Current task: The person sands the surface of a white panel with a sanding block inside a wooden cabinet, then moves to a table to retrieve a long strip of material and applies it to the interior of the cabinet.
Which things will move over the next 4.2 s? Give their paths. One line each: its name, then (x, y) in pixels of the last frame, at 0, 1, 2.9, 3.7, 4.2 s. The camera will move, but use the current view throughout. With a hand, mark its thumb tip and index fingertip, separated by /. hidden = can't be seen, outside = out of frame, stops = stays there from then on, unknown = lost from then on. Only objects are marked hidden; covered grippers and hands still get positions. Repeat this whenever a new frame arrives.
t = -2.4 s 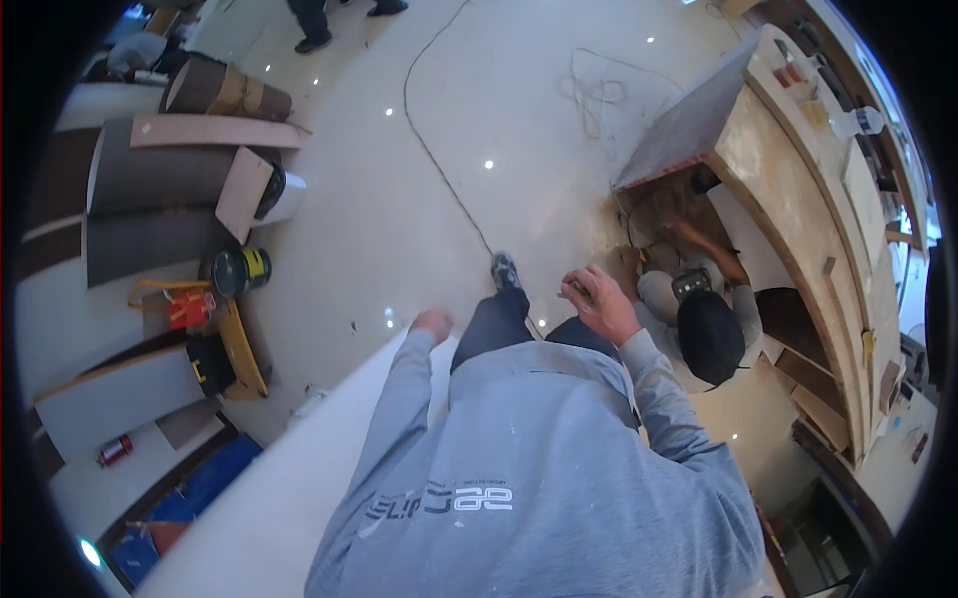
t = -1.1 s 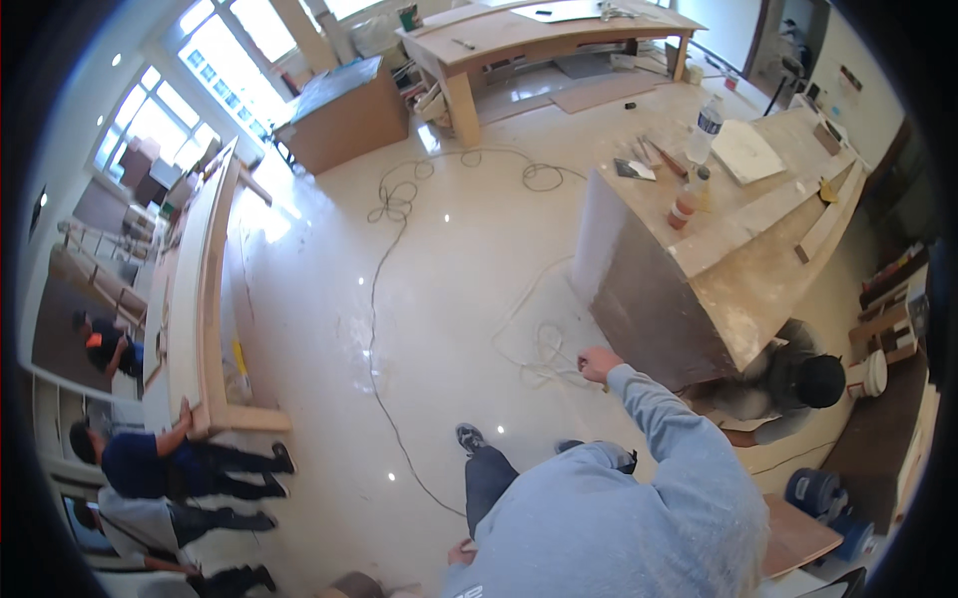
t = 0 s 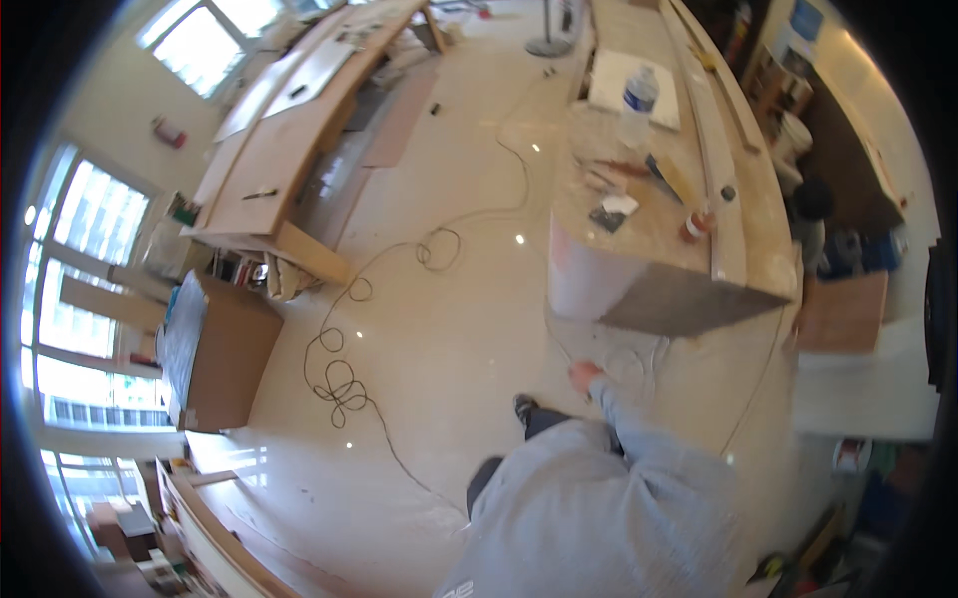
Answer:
left hand: (474, 524)/(464, 514) (372, 249)/(373, 245) (415, 65)/(417, 68) (512, 25)/(517, 29) (498, 40)/(510, 43)
right hand: (568, 377)/(570, 378) (519, 240)/(526, 240) (545, 82)/(548, 91) (450, 65)/(448, 68) (443, 88)/(441, 91)

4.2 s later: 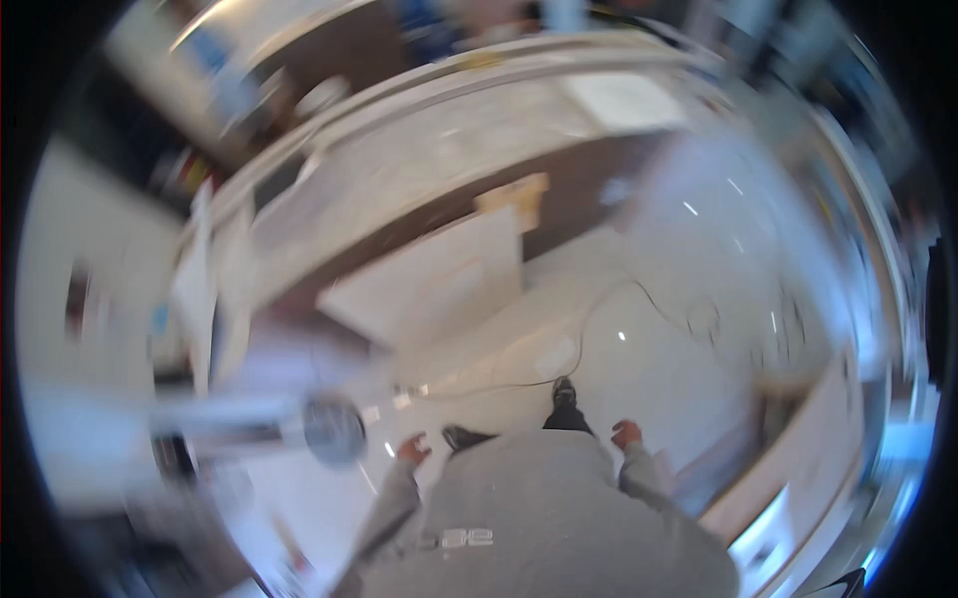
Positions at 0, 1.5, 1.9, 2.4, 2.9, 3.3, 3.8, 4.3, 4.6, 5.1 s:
left hand: (422, 450)/(412, 429) (444, 563)/(440, 561) (365, 542)/(361, 542) (429, 556)/(427, 557) (382, 547)/(382, 550) (418, 546)/(420, 549) (404, 545)/(404, 548) (423, 543)/(423, 545) (418, 545)/(419, 548) (401, 554)/(404, 557)
right hand: (601, 433)/(604, 432) (236, 352)/(231, 338) (183, 323)/(184, 300) (177, 324)/(178, 292) (198, 357)/(202, 348) (202, 357)/(207, 348) (191, 328)/(195, 318) (193, 310)/(191, 284) (188, 318)/(187, 286) (179, 324)/(181, 297)

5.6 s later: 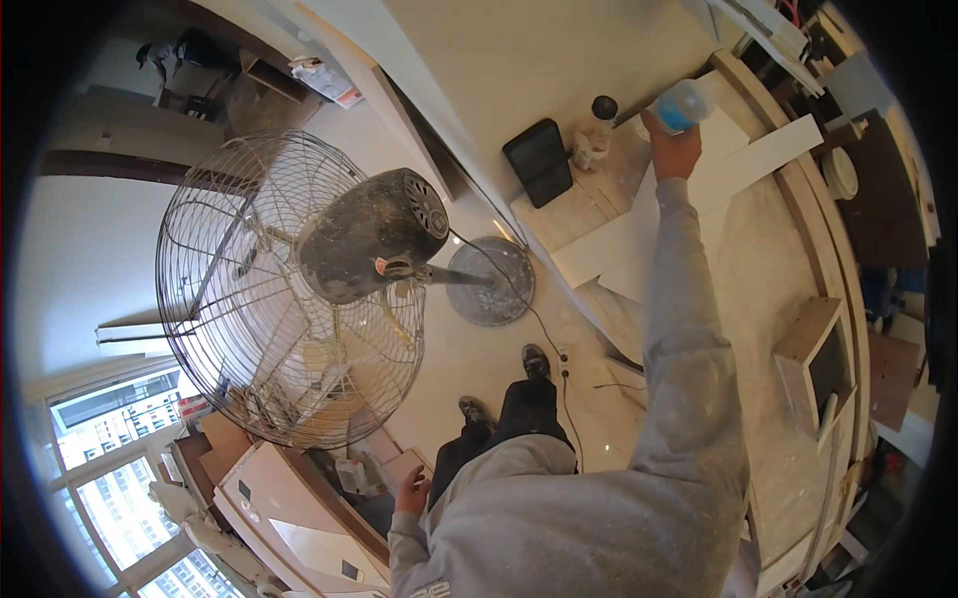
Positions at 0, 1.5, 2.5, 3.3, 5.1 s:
clear water bottle with blue label: (677, 112) (464, 482) (480, 488) (481, 465) outside
white bottle cap: (693, 99) (450, 495) (455, 509) hidden (364, 553)
left hand: (427, 480)/(421, 465) (455, 517)/(467, 465) (477, 514)/(470, 482) (451, 500)/(435, 473) (367, 558)/(362, 546)
right hand: (642, 110)/(674, 107) (508, 476)/(461, 443) (498, 490)/(475, 449) (497, 472)/(479, 437) outside

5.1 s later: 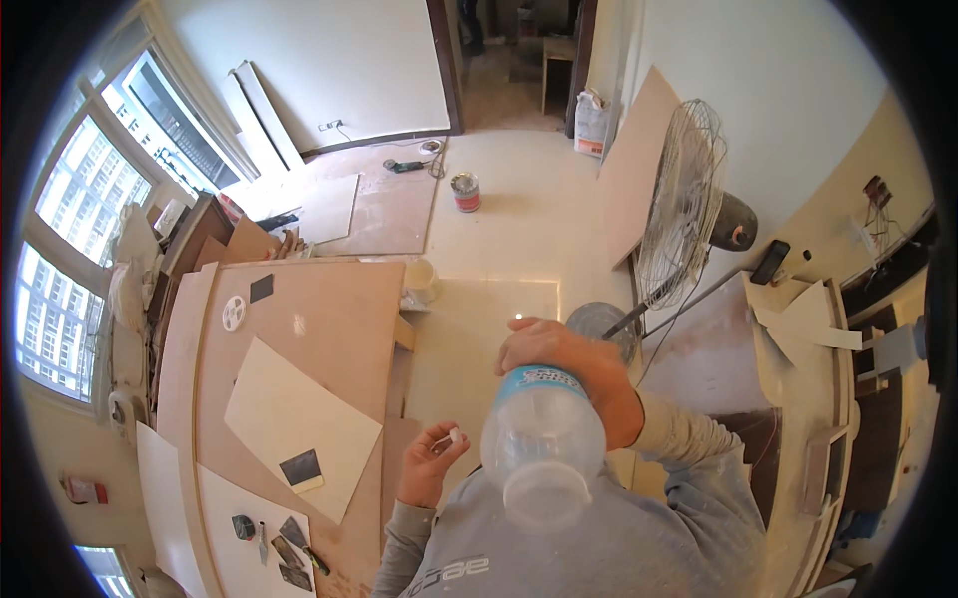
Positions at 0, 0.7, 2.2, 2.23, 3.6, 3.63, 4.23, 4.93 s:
clear water bottle with blue label: (542, 411) (564, 495) outside outside (496, 381) (495, 379) (486, 363) (500, 408)
white bottle cap: (455, 438) (471, 415) (464, 388) (462, 387) (415, 396) (415, 392) (419, 361) (437, 399)
left hand: (457, 445)/(453, 429) (487, 414)/(487, 394) (483, 393)/(468, 362) (481, 393)/(466, 362) (429, 416)/(407, 373) (430, 409)/(407, 369) (422, 372)/(417, 339) (426, 408)/(445, 375)
right hand: (519, 437)/(510, 367) (486, 440)/(514, 393) (372, 543)/outside (371, 559)/outside (492, 403)/(497, 356) (492, 399)/(497, 353) (495, 379)/(503, 346) (508, 449)/(487, 408)

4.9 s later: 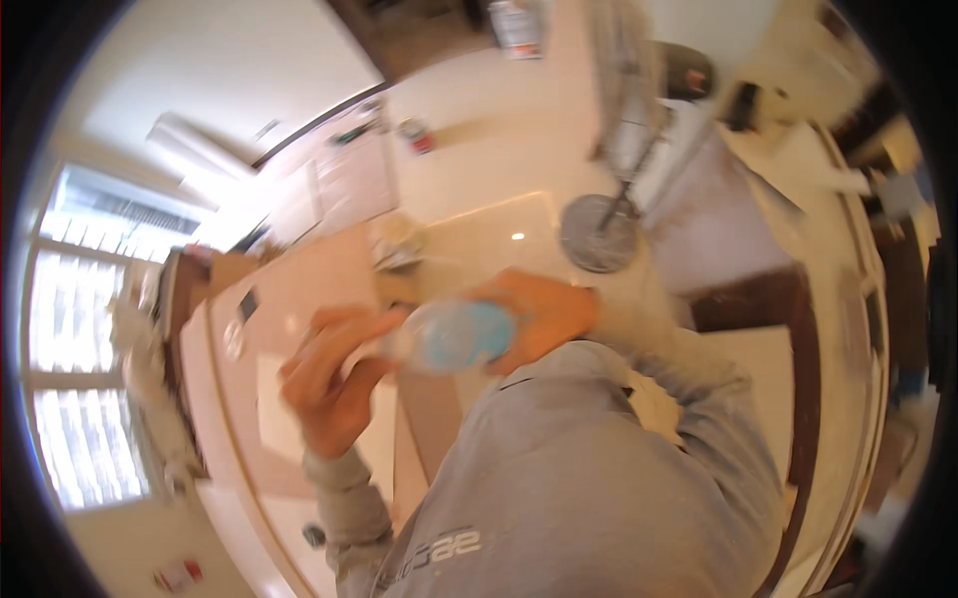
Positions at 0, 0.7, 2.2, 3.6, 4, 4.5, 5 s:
clear water bottle with blue label: (472, 333) (670, 283) hidden hidden hidden hidden hidden
white bottle cap: (386, 347) (713, 218) hidden hidden hidden hidden hidden
left hand: (383, 360)/(380, 317) (489, 293)/(475, 234) (543, 405)/(538, 408) (510, 431)/(507, 424) (540, 476)/(532, 464) (572, 446)/(567, 447) (602, 415)/(610, 414)
right hand: (495, 375)/(459, 337) (659, 318)/(655, 279) (739, 121)/(747, 121) (768, 51)/(790, 49) (377, 115)/(373, 81) (291, 375)/(271, 381) (387, 447)/(377, 458)

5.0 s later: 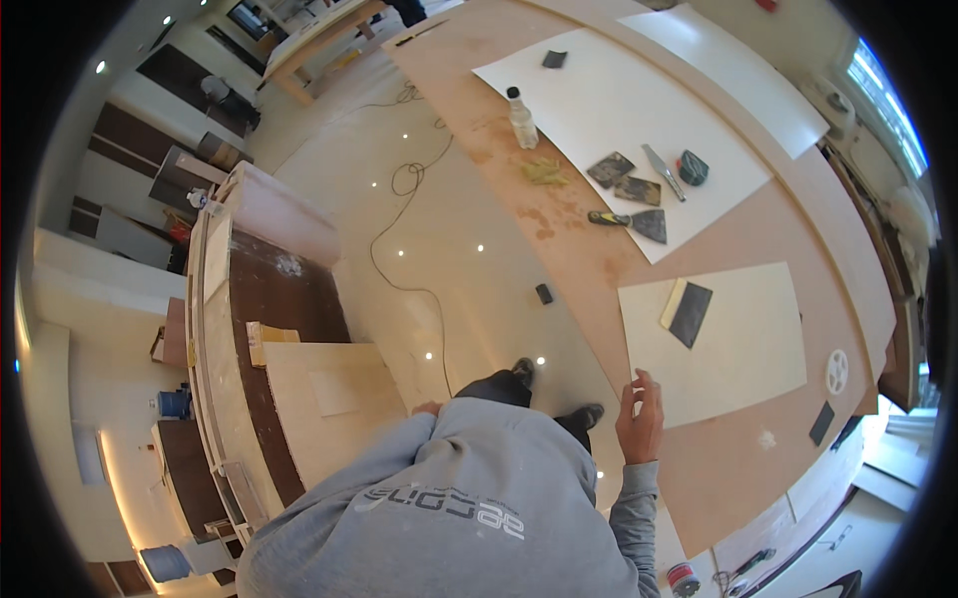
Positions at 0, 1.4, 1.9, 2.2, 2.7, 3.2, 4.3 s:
left hand: (450, 409)/(445, 407) (371, 335)/(375, 330) (376, 233)/(382, 229) (398, 204)/(406, 200) (415, 231)/(429, 224) (547, 292)/(555, 306) (567, 339)/(575, 345)
right hand: (630, 391)/(639, 372) (377, 201)/(388, 203) (407, 138)/(418, 150) (446, 202)/(447, 215) (464, 236)/(475, 224) (509, 485)/(516, 492) (394, 545)/(394, 545)

